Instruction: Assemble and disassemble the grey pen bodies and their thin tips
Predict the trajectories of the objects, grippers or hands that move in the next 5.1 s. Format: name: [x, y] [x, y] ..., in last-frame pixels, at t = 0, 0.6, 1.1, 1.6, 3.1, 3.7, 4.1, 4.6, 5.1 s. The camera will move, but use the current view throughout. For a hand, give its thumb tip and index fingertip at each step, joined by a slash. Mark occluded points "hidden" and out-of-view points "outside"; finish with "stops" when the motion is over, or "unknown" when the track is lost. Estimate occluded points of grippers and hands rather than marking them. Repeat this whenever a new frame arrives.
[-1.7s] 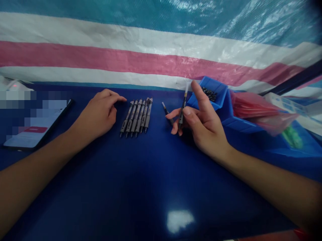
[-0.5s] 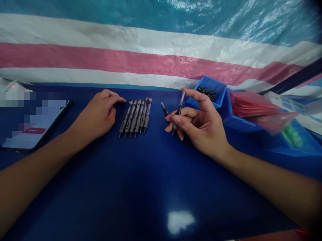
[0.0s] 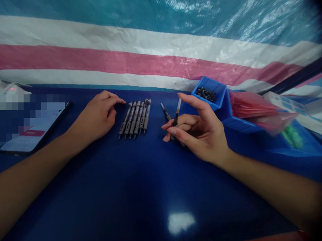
grey pen tip with refill: [177, 118] [174, 117] [174, 120] [174, 119] [179, 112] [177, 107] [177, 108] [177, 113] [180, 100]
left hand: [114, 107]/[126, 103] [121, 108]/[126, 104] stops
right hand: [169, 132]/[176, 100] [168, 129]/[172, 98] [168, 132]/[172, 101] [168, 131]/[170, 100] [173, 117]/[183, 89] [173, 118]/[176, 102] [170, 120]/[186, 113] [174, 119]/[189, 117] [175, 111]/[182, 110]

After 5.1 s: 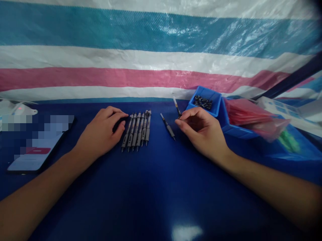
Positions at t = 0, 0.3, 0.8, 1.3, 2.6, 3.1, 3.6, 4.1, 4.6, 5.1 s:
grey pen tip with refill: [179, 112] [173, 120] [170, 124] [171, 126] [166, 124] stops
clear grey pen body: [129, 125] [129, 125] [129, 125] [129, 125] [129, 125] [128, 121] [124, 126] [125, 118] [113, 110] [132, 143]
grey pen tip with refill: [125, 141] [125, 141] [125, 141] [125, 141] [125, 141] [126, 146] [126, 142] [129, 142] [133, 141] [164, 147]
left hand: [125, 122]/[128, 117] [125, 122]/[128, 116] [124, 122]/[128, 117] [125, 121]/[129, 117] [105, 102]/[112, 103] [131, 129]/[132, 126] [129, 129]/[126, 125] [124, 125]/[121, 121] [133, 121]/[136, 121] [152, 149]/[155, 140]
right hand: [174, 123]/[181, 121] [170, 129]/[172, 127] [168, 135]/[165, 126] [166, 138]/[162, 126] [168, 134]/[166, 127] [169, 132]/[166, 127] [169, 132]/[165, 127] [169, 131]/[166, 128] [169, 133]/[167, 124] [172, 157]/[164, 145]

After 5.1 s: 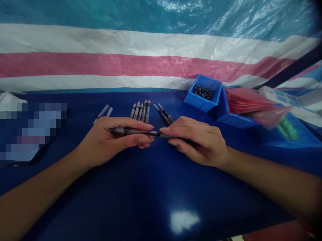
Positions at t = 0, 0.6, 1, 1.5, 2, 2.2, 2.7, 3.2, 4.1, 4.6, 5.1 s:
clear grey pen body: [128, 131] [146, 125] [146, 124] [143, 117] [143, 118] [142, 118] [143, 116] [143, 118] [142, 126] [135, 116] [124, 97]
grey pen tip with refill: [162, 135] [172, 127] [169, 125] [169, 118] [169, 120] [167, 118] [171, 118] [170, 117] [171, 127] [172, 125] [180, 116]
left hand: [150, 138]/[153, 127] [144, 130]/[146, 122] [144, 123]/[145, 124] [140, 116]/[141, 113] [140, 116]/[141, 111] [141, 117]/[142, 112] [140, 117]/[142, 112] [140, 117]/[142, 112] [144, 128]/[148, 120] [134, 115]/[135, 110] [122, 101]/[116, 98]
right hand: [171, 145]/[161, 131] [180, 123]/[173, 120] [174, 126]/[173, 119] [174, 126]/[172, 114] [173, 126]/[174, 110] [175, 123]/[171, 117] [173, 125]/[173, 111] [172, 124]/[171, 112] [168, 134]/[161, 122] [171, 131]/[169, 126] [176, 126]/[178, 115]

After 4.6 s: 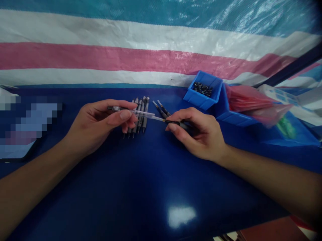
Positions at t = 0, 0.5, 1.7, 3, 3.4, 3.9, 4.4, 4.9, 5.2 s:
clear grey pen body: [133, 112] [121, 92] [124, 101] [110, 111] [106, 109] hidden hidden hidden hidden
grey pen tip with refill: [171, 122] [180, 113] [181, 113] [177, 115] [176, 114] [184, 104] [177, 107] [181, 104] [177, 112]
left hand: [132, 111]/[133, 106] [120, 96]/[113, 93] [127, 107]/[124, 78] [118, 108]/[120, 105] [115, 107]/[120, 104] [115, 107]/[121, 108] [121, 108]/[123, 106] stops
right hand: [170, 129]/[168, 123] [175, 123]/[178, 111] [172, 120]/[175, 98] [171, 122]/[170, 88] [169, 122]/[167, 102] [182, 107]/[172, 111] [177, 114]/[173, 105] [173, 117]/[186, 79] [171, 122]/[182, 90]

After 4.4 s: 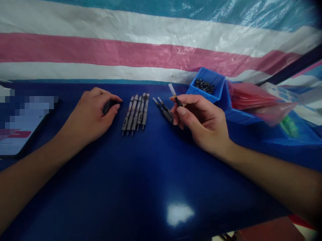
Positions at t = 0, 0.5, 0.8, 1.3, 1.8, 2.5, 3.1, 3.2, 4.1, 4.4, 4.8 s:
grey pen tip with refill: [179, 102] [182, 99] [178, 108] [178, 106] [174, 105] [176, 104] [175, 107] [176, 106] [176, 110] stops
right hand: [178, 110]/[174, 100] [174, 114]/[189, 73] [172, 118]/[184, 84] [173, 119]/[183, 75] [173, 119]/[182, 74] [173, 118]/[190, 65] [172, 121]/[189, 66] [172, 122]/[189, 67] [171, 126]/[186, 75] [170, 126]/[180, 80] [176, 122]/[182, 74]

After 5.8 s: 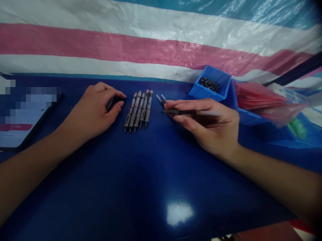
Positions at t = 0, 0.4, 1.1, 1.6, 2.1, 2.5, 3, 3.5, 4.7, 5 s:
grey pen tip with refill: [165, 100] [165, 100] [165, 100] [165, 100] [165, 100] [167, 103] [174, 109] [172, 97] stops
grey pen tip with refill: [162, 103] [162, 103] [162, 103] [162, 103] [162, 103] [160, 106] [170, 110] [169, 98] stops
grey pen tip with refill: [184, 112] [183, 117] [181, 116] [183, 96] [176, 103] [176, 103] [177, 107] [176, 96] stops
left hand: [123, 102]/[127, 99] [123, 103]/[127, 99] [123, 102]/[126, 99] [123, 103]/[127, 99] [123, 103]/[127, 99] [123, 102]/[127, 99] [123, 102]/[127, 99] [123, 102]/[126, 99] [130, 121]/[150, 113] [132, 122]/[153, 112]
right hand: [174, 122]/[178, 109] [177, 121]/[175, 111] [174, 124]/[178, 113] [183, 104]/[189, 90] [170, 114]/[166, 102] [165, 126]/[159, 112] [167, 122]/[163, 108] [167, 123]/[162, 111] [164, 142]/[151, 125] [165, 140]/[152, 124]

